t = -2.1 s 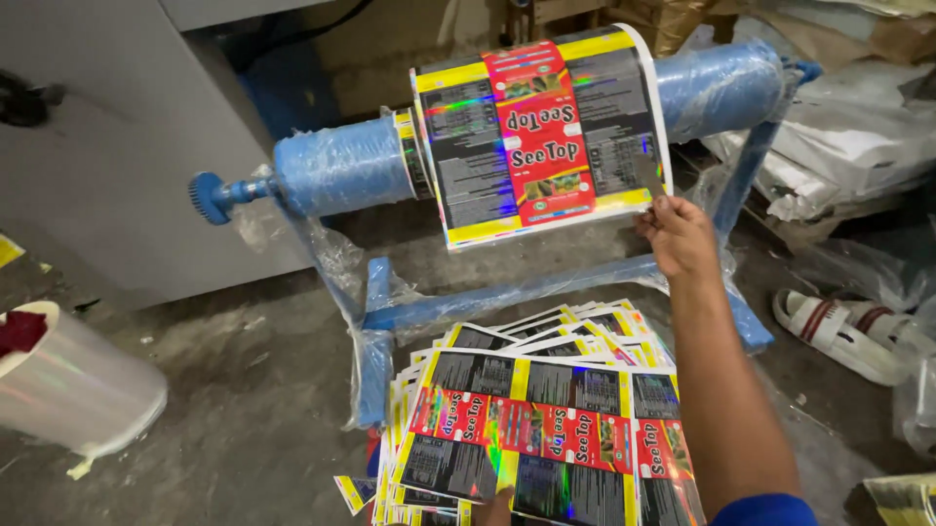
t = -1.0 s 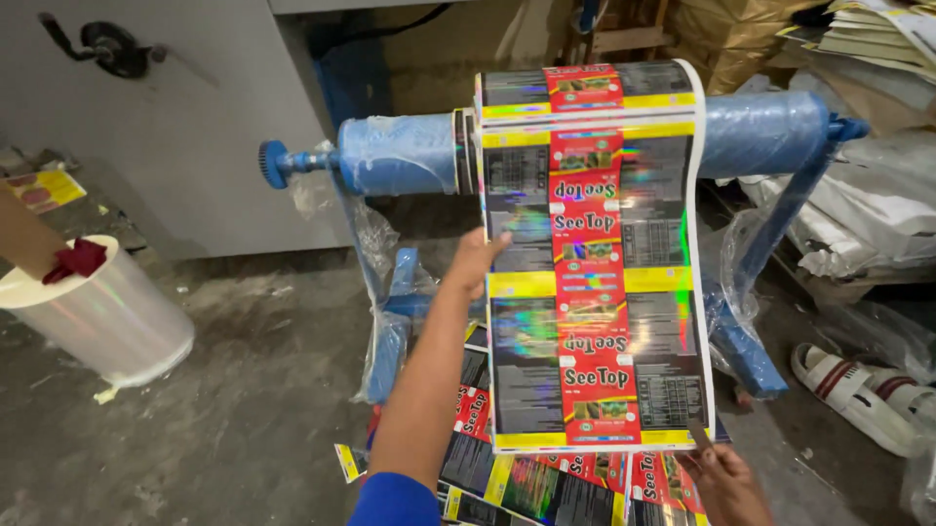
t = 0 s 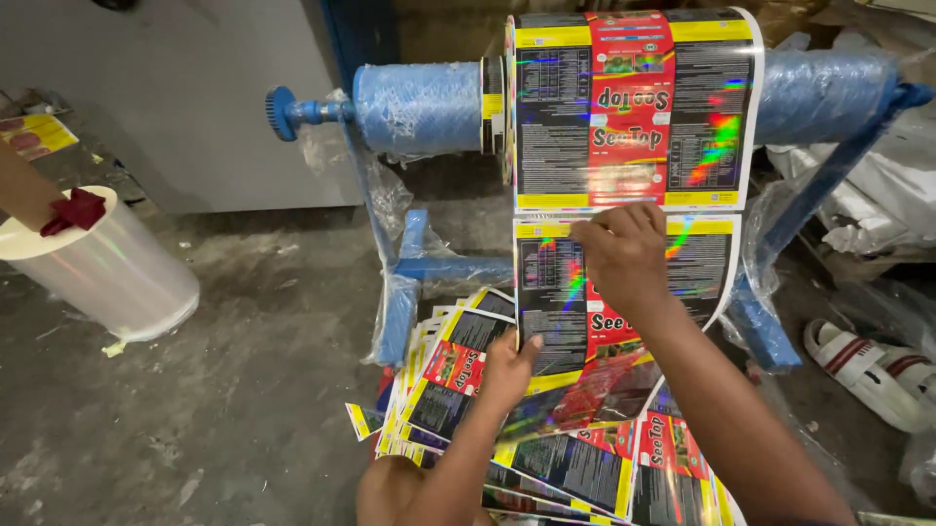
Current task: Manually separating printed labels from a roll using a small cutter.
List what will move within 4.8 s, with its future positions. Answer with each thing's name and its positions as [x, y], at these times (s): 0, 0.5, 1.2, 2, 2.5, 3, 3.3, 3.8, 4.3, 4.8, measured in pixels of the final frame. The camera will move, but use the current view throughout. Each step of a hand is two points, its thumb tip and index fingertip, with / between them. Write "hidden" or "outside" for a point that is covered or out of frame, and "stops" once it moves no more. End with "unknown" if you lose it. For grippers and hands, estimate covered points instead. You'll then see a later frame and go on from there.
small metal cutter blade: hidden hidden hidden hidden hidden [742, 194] [745, 231] [750, 347] [734, 416] [676, 271]
SeeTop label sheet: [614, 329] [602, 357] [602, 363] [623, 356] [543, 365] [554, 403] [484, 328] stops
SeeTop label sheet: hidden hidden hidden hidden hidden hidden hidden [624, 212] [617, 289] [613, 342]
left hand: [542, 339]/[546, 335] [540, 354]/[542, 350] [541, 359]/[544, 356] [539, 364]/[544, 362] [471, 418]/[466, 407] [510, 444]/[518, 465] [506, 372]/[516, 393] [505, 177]/[533, 186] [539, 211]/[542, 205] [541, 284]/[545, 282]
right hand: [580, 234]/[576, 233] [568, 245]/[557, 244] [586, 248]/[573, 240] [744, 245]/[736, 240] [757, 207]/[758, 206] [748, 214]/[741, 213] [749, 250]/[745, 248] [751, 361]/[744, 354] [747, 429]/[740, 421] [689, 282]/[694, 272]

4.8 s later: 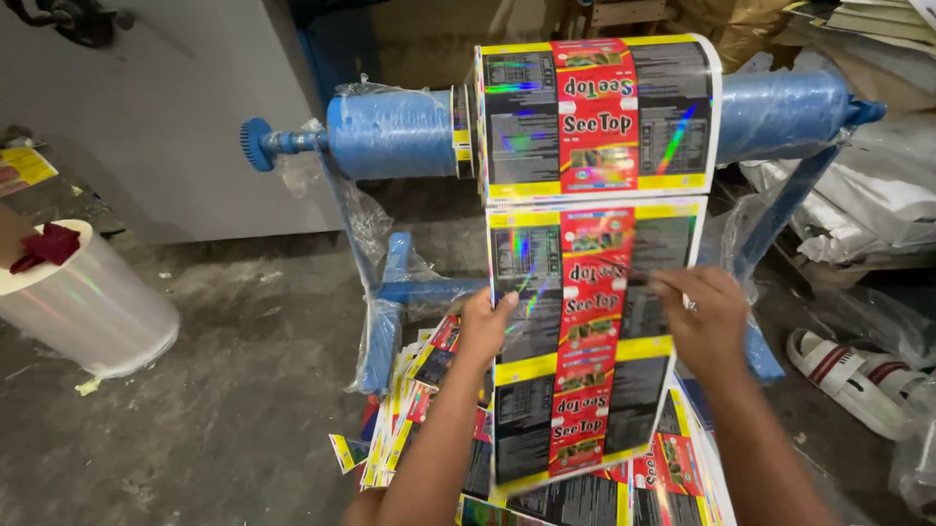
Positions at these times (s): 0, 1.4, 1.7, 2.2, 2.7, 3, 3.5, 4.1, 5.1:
small metal cutter blade: [641, 278] hidden hidden hidden hidden hidden [753, 239] [701, 210] [706, 373]
roll of printed SeeTop labels: [597, 120] [589, 154] [589, 154] [589, 154] [589, 154] [589, 154] [589, 154] [599, 125] [601, 124]
SeeTop label sheet: [588, 351] [559, 390] [562, 392] [563, 389] [563, 392] [577, 385] [556, 374] [524, 418] [444, 424]
left hand: [515, 296]/[519, 294] [516, 361]/[520, 353] [517, 361]/[520, 357] [519, 363]/[521, 360] [518, 363]/[520, 361] [519, 365]/[521, 365] [479, 393]/[481, 388] [473, 458]/[477, 472] [510, 199]/[511, 200]
right hand: [654, 287]/[658, 277] [548, 281]/[532, 278] [541, 285]/[528, 279] [553, 283]/[538, 277] [610, 286]/[600, 278] [666, 277]/[658, 269] [778, 261]/[777, 260] [707, 228]/[703, 227] [706, 383]/[703, 381]

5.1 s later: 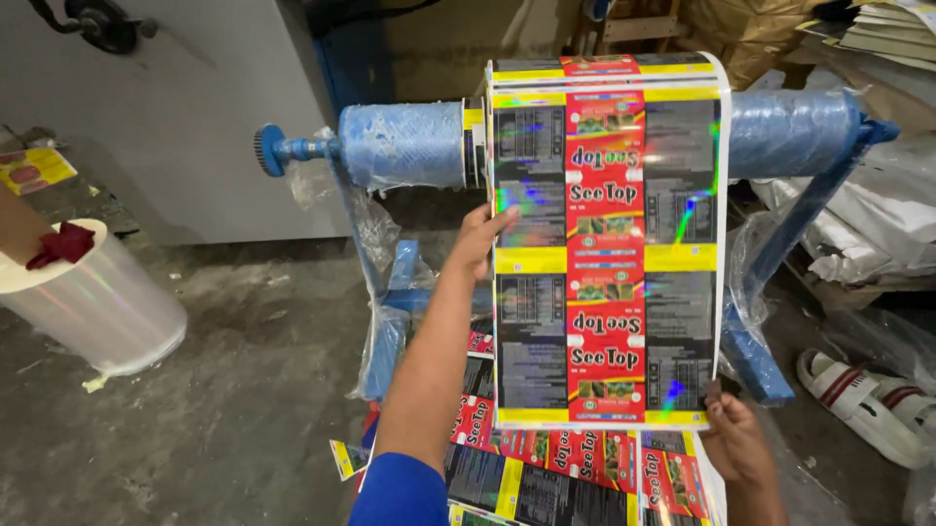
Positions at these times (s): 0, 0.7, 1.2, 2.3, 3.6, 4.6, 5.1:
small metal cutter blade: [714, 394] [648, 311] hidden hidden hidden hidden hidden
roll of printed SeeTop labels: [605, 139] [593, 138] [592, 159] stops
SeeTop label sheet: [605, 260] [590, 367] [575, 382] [564, 395] [567, 387] [507, 429] [450, 451]
left hand: [515, 211]/[516, 213] [519, 311]/[521, 309] [516, 374]/[520, 365] [516, 388]/[520, 382] [516, 389]/[521, 388] [448, 481]/[449, 482] [486, 435]/[490, 436]
right hand: [714, 406]/[710, 403] [679, 338]/[679, 326] [547, 275]/[537, 270] [557, 287]/[542, 277] [688, 285]/[683, 282] [800, 489]/[790, 495] [753, 468]/[758, 459]

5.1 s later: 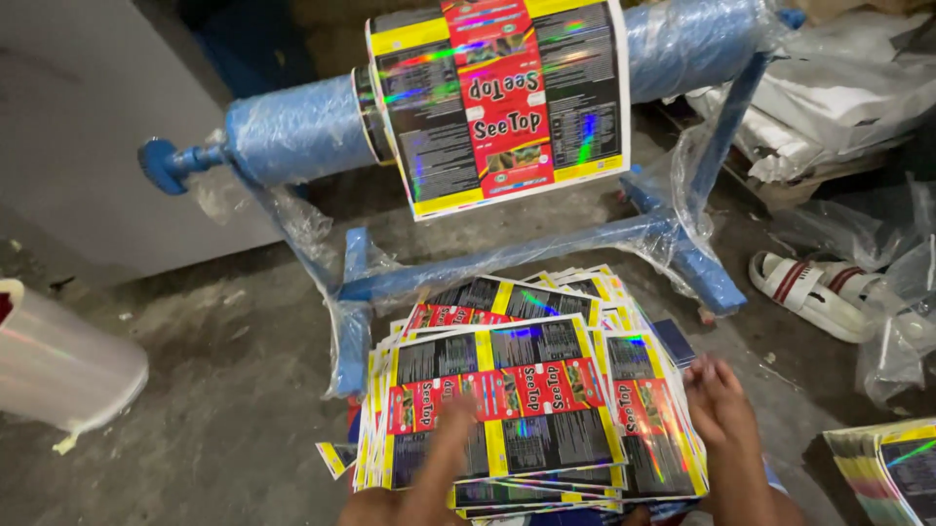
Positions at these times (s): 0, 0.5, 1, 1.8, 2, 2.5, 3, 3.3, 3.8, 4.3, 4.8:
small metal cutter blade: hidden [630, 138] [640, 254] [762, 336] [757, 322] hidden hidden hidden hidden hidden [761, 317]
roll of printed SeeTop labels: [500, 99] [507, 95] [516, 98] [523, 83] [515, 74] [511, 104] [507, 137] stops
SeeTop label sheet: hidden hidden hidden [554, 263] [555, 292] [560, 320] [550, 350] [552, 369] [557, 374] [559, 376] [534, 396]
left hand: [465, 392]/[470, 393] [426, 226]/[426, 230] [428, 241]/[432, 232] [461, 213]/[464, 206] [465, 242]/[468, 239] [482, 323]/[485, 315] [482, 367]/[484, 361] [485, 372]/[483, 369] [483, 370]/[481, 371] [482, 373]/[484, 371] [473, 396]/[474, 394]
right hand: [707, 366]/[711, 357] [630, 163]/[631, 161] [645, 259]/[643, 262] [747, 353]/[746, 352] [760, 342]/[756, 330] [563, 275]/[559, 265] [490, 274]/[475, 269] [496, 279]/[478, 272] [561, 270]/[552, 259] [693, 241]/[692, 233] [749, 336]/[746, 335]

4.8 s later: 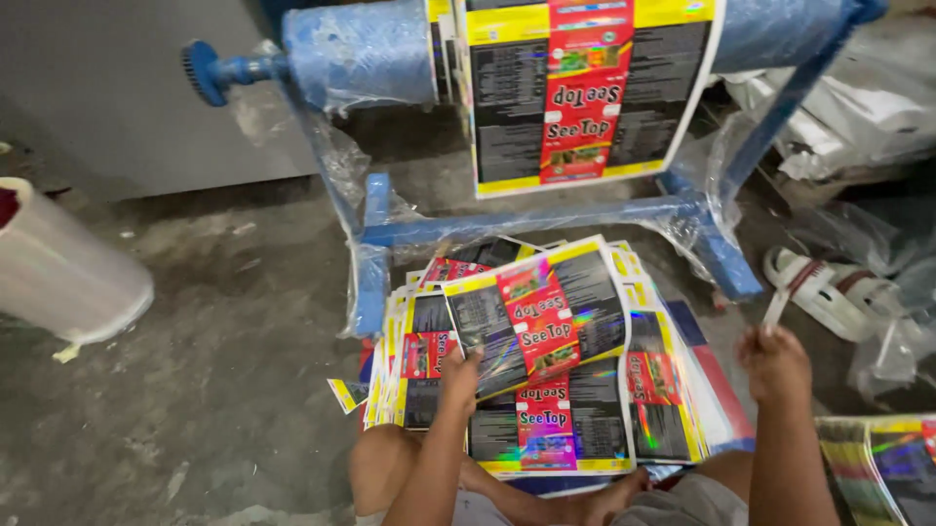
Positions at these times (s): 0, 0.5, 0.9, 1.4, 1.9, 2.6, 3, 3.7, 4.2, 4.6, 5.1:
small metal cutter blade: [775, 310] [678, 345] [611, 312] [487, 222] [475, 227] [471, 230] [467, 229] [480, 227] [483, 221] [590, 285] [599, 324]
roll of printed SeeTop labels: [585, 80] [585, 80] [585, 78] [566, 88] [559, 80] [560, 84] [561, 85] [567, 81] [580, 82] stops
SeeTop label sheet: [541, 358] [523, 371] stops
left hand: [483, 351]/[484, 349] [457, 269]/[433, 261] [477, 212]/[479, 211] [479, 235]/[482, 234] [477, 234]/[482, 232] [474, 238]/[479, 234] [474, 240]/[479, 235] [479, 240]/[481, 234] [479, 234]/[470, 231] [464, 203]/[471, 196] [475, 230]/[480, 233]
right hand: [760, 326]/[757, 325] [682, 365]/[680, 363] [612, 333]/[615, 334] [494, 248]/[497, 223] [483, 249]/[484, 222] [474, 250]/[474, 228] [472, 248]/[471, 233] [487, 240]/[485, 220] [491, 238]/[491, 217] [595, 303]/[598, 285] [609, 341]/[607, 329]

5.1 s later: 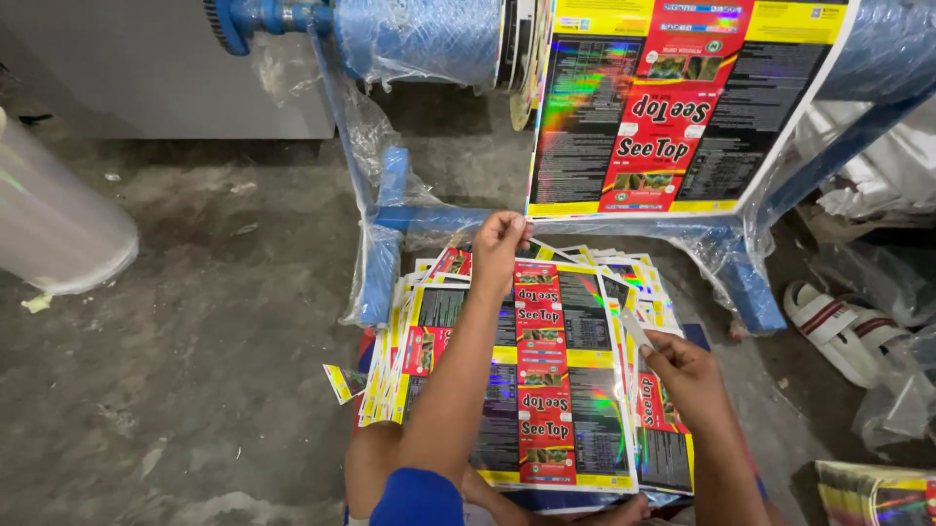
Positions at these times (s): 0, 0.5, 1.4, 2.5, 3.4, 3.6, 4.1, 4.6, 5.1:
small metal cutter blade: [636, 330] [648, 333] [800, 264] [707, 379] hidden hidden hidden hidden hidden
roll of printed SeeTop labels: [676, 85] [676, 85] [668, 42] [675, 26] [685, 57] stops
SeeTop label sheet: hidden hidden [644, 148] [614, 282] [634, 280] stops
left hand: [521, 217]/[524, 220] [493, 205]/[482, 194] [521, 279]/[510, 290] [539, 207]/[539, 205] [551, 284]/[544, 285] [549, 289]/[540, 293] [549, 288]/[538, 303] [549, 291]/[546, 294] [547, 291]/[544, 287]
right hand: [646, 350]/[643, 337] [657, 358]/[656, 357] [793, 292]/[787, 295] [702, 397]/[699, 395] [590, 192]/[582, 185] [582, 190]/[573, 184] [585, 197]/[572, 184] [589, 202]/[574, 186] [646, 205]/[638, 190]

